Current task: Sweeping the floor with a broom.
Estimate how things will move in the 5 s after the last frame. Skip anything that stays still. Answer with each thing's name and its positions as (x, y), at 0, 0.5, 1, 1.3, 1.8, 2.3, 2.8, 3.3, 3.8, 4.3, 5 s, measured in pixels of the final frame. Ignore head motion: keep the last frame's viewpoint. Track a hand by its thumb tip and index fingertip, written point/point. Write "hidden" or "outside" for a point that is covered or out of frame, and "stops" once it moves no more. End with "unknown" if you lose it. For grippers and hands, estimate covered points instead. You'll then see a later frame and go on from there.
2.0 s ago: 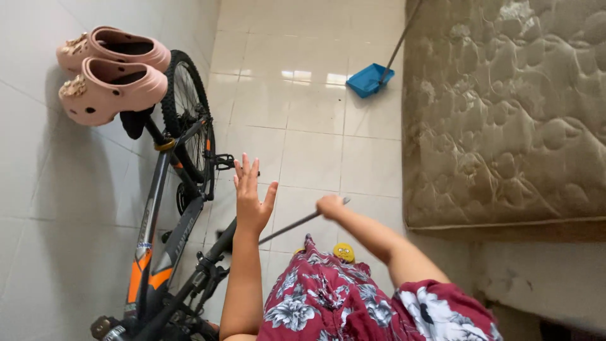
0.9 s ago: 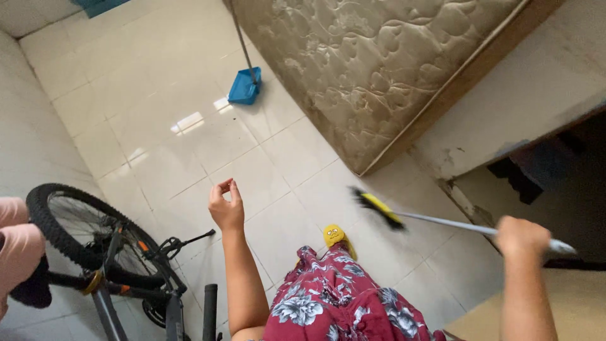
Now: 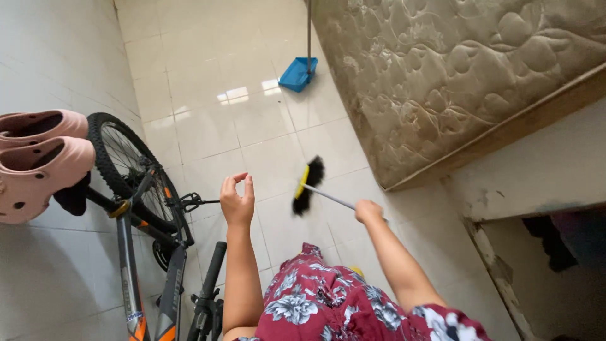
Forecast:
broom with yellow head, black bristles and grey handle: (327, 196) (378, 226) (482, 284) (383, 228) (296, 142) (355, 104) (282, 136) (352, 88) (292, 130) (330, 82) (299, 99)
left hand: (248, 176)/(246, 176) (299, 179)/(295, 178) (304, 178)/(300, 176) (285, 162)/(282, 160) (214, 142)/(211, 140) (196, 140)/(193, 140) (212, 141)/(208, 143) (216, 136)/(213, 137) (220, 145)/(216, 145) (214, 137)/(210, 136) (205, 134)/(201, 134)
right hand: (362, 212)/(360, 211) (436, 258)/(445, 251) (503, 304)/(509, 307) (417, 256)/(417, 258) (338, 166)/(342, 163) (388, 101)/(392, 102) (332, 140)/(325, 140) (391, 81)/(390, 78) (333, 132)/(332, 134) (365, 74)/(367, 72) (350, 99)/(348, 96)

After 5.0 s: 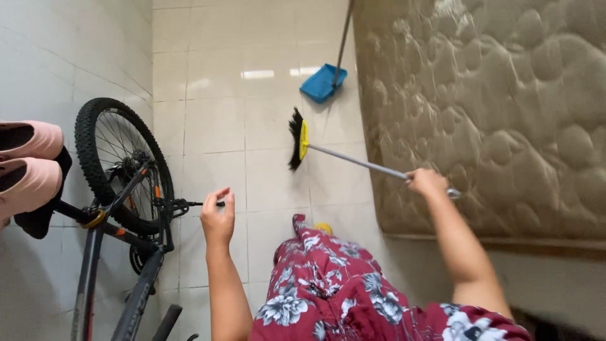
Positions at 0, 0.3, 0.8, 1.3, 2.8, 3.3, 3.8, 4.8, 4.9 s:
broom with yellow head, black bristles and grey handle: (350, 159) (407, 183) (338, 178) (270, 183) (211, 146) (194, 225) (232, 133) (209, 193) (225, 185)
left hand: (230, 193)/(227, 190) (225, 201)/(222, 196) (179, 217)/(174, 211) (144, 207)/(114, 194) (107, 186)/(53, 188) (123, 191)/(74, 194) (133, 215)/(86, 222) (146, 250)/(106, 261) (146, 248)/(103, 260)
right hand: (406, 184)/(406, 177) (461, 202)/(462, 202) (377, 208)/(378, 199) (331, 196)/(328, 189) (258, 116)/(258, 115) (231, 189)/(229, 192) (261, 106)/(264, 106) (253, 175)/(251, 174) (270, 169)/(269, 169)

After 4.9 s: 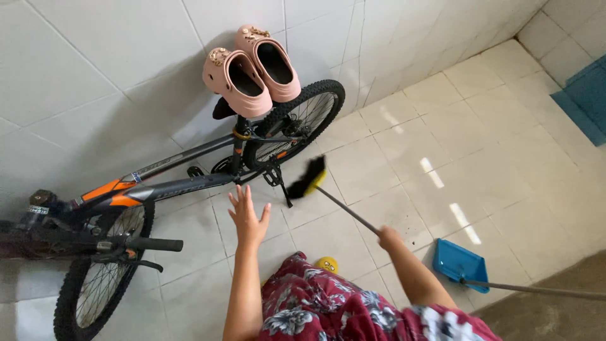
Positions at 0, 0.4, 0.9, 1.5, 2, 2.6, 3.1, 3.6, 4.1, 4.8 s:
broom with yellow head, black bristles and grey handle: (339, 204) (344, 201) (315, 193) (348, 216) (322, 188) (350, 223) (323, 175) (352, 229) (322, 173) (338, 195)
left hand: (270, 205)/(247, 184) (270, 201)/(245, 183) (272, 205)/(249, 186) (275, 201)/(252, 182) (276, 204)/(254, 185) (276, 198)/(250, 180) (269, 199)/(244, 181) (273, 186)/(250, 165) (273, 189)/(246, 169) (277, 193)/(251, 172)
right hand: (379, 238)/(378, 235) (387, 251)/(384, 244) (347, 224)/(344, 221) (388, 276)/(390, 268) (352, 219)/(351, 216) (391, 281)/(391, 276) (349, 205)/(347, 203) (389, 283)/(388, 275) (341, 207)/(341, 209) (378, 239)/(376, 230)

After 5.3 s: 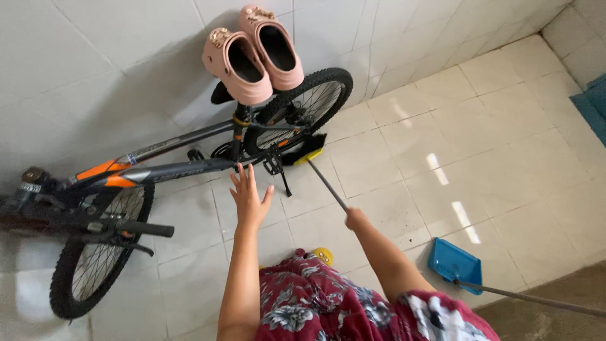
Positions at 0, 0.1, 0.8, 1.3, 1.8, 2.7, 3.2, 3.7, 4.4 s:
broom with yellow head, black bristles and grey handle: (323, 180) (329, 186) (315, 164) (343, 198) (320, 164) (369, 208) (286, 219) (373, 197) (355, 193)
left hand: (273, 187)/(250, 163) (274, 187)/(251, 163) (270, 190)/(246, 169) (274, 187)/(250, 168) (274, 193)/(252, 173) (269, 194)/(244, 177) (270, 189)/(244, 172) (267, 190)/(241, 174) (267, 177)/(240, 159)
right hand: (348, 216)/(346, 212) (359, 227)/(356, 222) (339, 198)/(336, 192) (378, 243)/(373, 235) (346, 194)/(345, 193) (424, 257)/(417, 250) (341, 229)/(333, 227) (431, 210)/(428, 209) (424, 205)/(425, 198)

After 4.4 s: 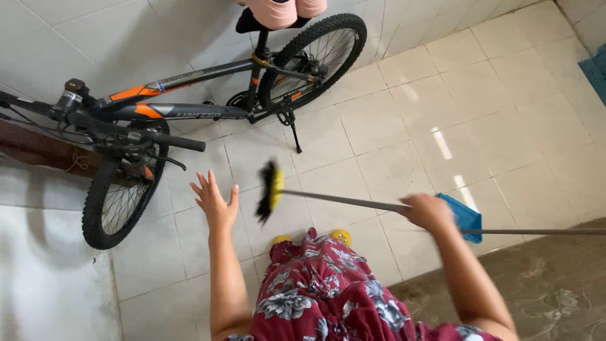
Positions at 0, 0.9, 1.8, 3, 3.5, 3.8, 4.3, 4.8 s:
broom with yellow head, black bristles and grey handle: (331, 198) (423, 203) (293, 193) (317, 159) (337, 204) (343, 213) (308, 176) (316, 198)
left hand: (238, 187)/(209, 170) (252, 186)/(231, 163) (237, 198)/(214, 177) (276, 179)/(270, 153) (270, 186)/(266, 161) (267, 197)/(260, 172) (256, 165)/(243, 145) (230, 182)/(216, 165)
right hand: (400, 210)/(402, 202) (470, 240)/(476, 237) (324, 225)/(320, 221) (327, 206)/(328, 197) (368, 253)/(365, 246) (376, 271)/(381, 266) (321, 211)/(323, 209) (336, 246)/(341, 250)

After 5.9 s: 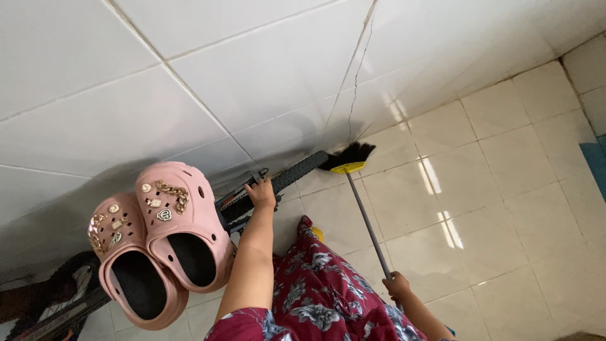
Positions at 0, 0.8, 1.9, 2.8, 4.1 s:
broom with yellow head, black bristles and grey handle: (365, 215) (372, 211) (372, 205) (373, 221) (347, 205)
left hand: (266, 190)/(265, 176) (268, 185)/(270, 173) (270, 191)/(274, 175) (275, 205)/(271, 181) (278, 194)/(272, 177)
right hand: (380, 279)/(390, 273) (385, 273)/(392, 268) (387, 260)/(390, 263) (397, 281)/(395, 269) (363, 256)/(362, 246)

